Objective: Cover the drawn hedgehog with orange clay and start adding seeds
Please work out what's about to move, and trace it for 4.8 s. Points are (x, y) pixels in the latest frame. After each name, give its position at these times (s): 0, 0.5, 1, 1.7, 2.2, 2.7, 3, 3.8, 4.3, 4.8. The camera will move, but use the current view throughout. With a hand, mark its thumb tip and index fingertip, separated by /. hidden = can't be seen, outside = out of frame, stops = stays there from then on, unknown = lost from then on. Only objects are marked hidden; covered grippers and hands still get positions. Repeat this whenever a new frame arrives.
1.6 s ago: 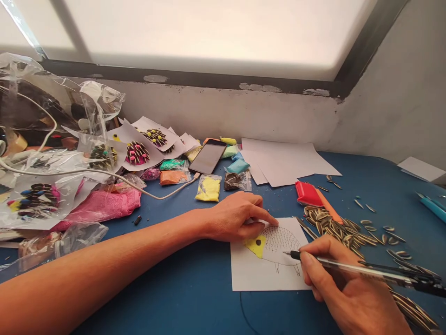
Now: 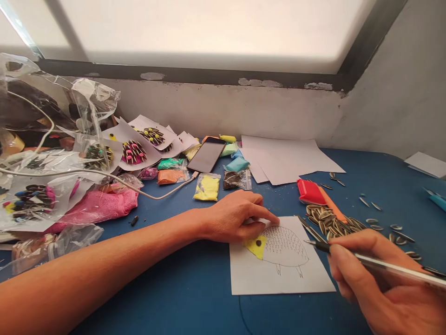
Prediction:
black and clear ballpoint pen: (376, 263) (362, 272) (371, 274) (371, 275) (376, 273) (373, 276) (374, 274) (376, 275) (382, 273) (380, 274)
right hand: (321, 247)/(323, 259) (306, 253)/(308, 261) (304, 252)/(305, 266) (303, 253)/(306, 269) (310, 251)/(311, 265) (307, 252)/(310, 266) (310, 252)/(313, 270) (312, 253)/(314, 267) (320, 252)/(322, 268) (314, 252)/(318, 267)

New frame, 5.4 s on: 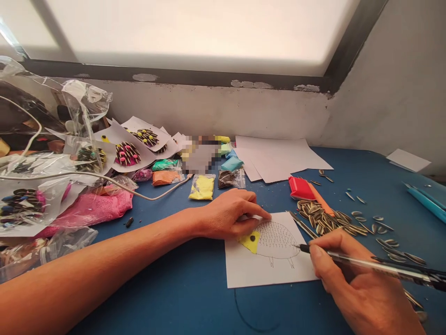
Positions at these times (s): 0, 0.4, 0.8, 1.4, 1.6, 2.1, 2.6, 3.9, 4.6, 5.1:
black and clear ballpoint pen: (369, 264) (363, 263) (361, 263) (359, 265) (354, 265) (333, 262) (328, 262) (334, 264) (333, 265) (337, 264)
left hand: (258, 222)/(271, 221) (258, 221)/(271, 220) (257, 222)/(271, 220) (257, 221)/(270, 220) (255, 221)/(266, 219) (251, 222)/(255, 222) stops
right hand: (311, 244)/(313, 259) (307, 245)/(310, 259) (306, 248)/(309, 259) (309, 245)/(311, 262) (307, 250)/(310, 266) (283, 245)/(282, 260) (279, 248)/(279, 255) (286, 247)/(284, 259) (280, 248)/(280, 257) (287, 246)/(286, 259)

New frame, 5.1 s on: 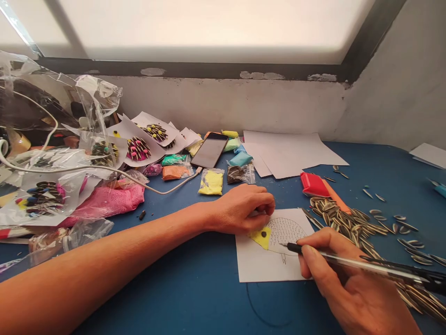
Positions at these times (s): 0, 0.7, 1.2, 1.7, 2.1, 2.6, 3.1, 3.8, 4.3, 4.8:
black and clear ballpoint pen: (361, 265) (361, 268) (371, 264) (367, 269) (364, 268) (367, 271) (366, 273) (369, 268) (373, 265) (371, 269)
right hand: (304, 244)/(302, 257) (299, 247)/(297, 254) (311, 245)/(308, 261) (307, 250)/(306, 257) (302, 249)/(302, 253) (304, 251)/(303, 256) (308, 250)/(306, 261) (307, 249)/(306, 257) (313, 246)/(310, 258) (313, 247)/(311, 261)

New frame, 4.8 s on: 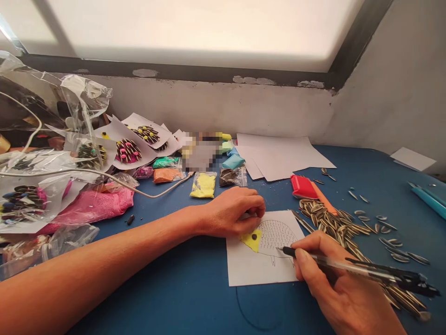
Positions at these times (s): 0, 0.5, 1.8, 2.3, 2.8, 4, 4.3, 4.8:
black and clear ballpoint pen: (352, 267) (358, 262) (355, 266) (358, 263) (359, 265) (362, 265) (364, 264) (368, 267)
right hand: (300, 247)/(298, 261) (303, 244)/(303, 263) (301, 250)/(301, 261) (305, 246)/(305, 258) (305, 250)/(305, 258) (308, 249)/(310, 263) (319, 248)/(318, 263) (316, 249)/(315, 263)

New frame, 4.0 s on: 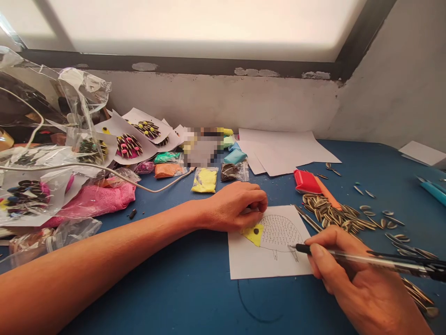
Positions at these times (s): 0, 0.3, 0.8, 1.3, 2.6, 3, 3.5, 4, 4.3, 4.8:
black and clear ballpoint pen: (368, 261) (371, 260) (374, 263) (372, 265) (383, 265) (384, 267) (379, 267) (381, 266) (382, 268) (390, 268)
right hand: (312, 244)/(313, 259) (323, 243)/(322, 259) (320, 245)/(318, 258) (316, 248)/(316, 259) (322, 244)/(321, 259) (323, 246)/(321, 262) (319, 247)/(318, 258) (326, 245)/(326, 263) (328, 247)/(327, 265) (322, 246)/(324, 262)

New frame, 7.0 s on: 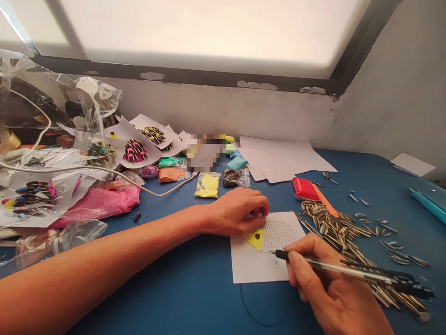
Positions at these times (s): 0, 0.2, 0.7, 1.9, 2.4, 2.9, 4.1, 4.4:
black and clear ballpoint pen: (348, 271) (343, 270) (336, 271) (340, 271) (350, 271) (346, 274) (350, 272) (354, 267)
right hand: (291, 247)/(289, 271) (289, 247)/(286, 267) (286, 251)/(280, 262) (289, 251)/(287, 265) (296, 252)/(295, 266) (292, 252)/(292, 260) (294, 249)/(293, 263) (304, 251)/(302, 271)

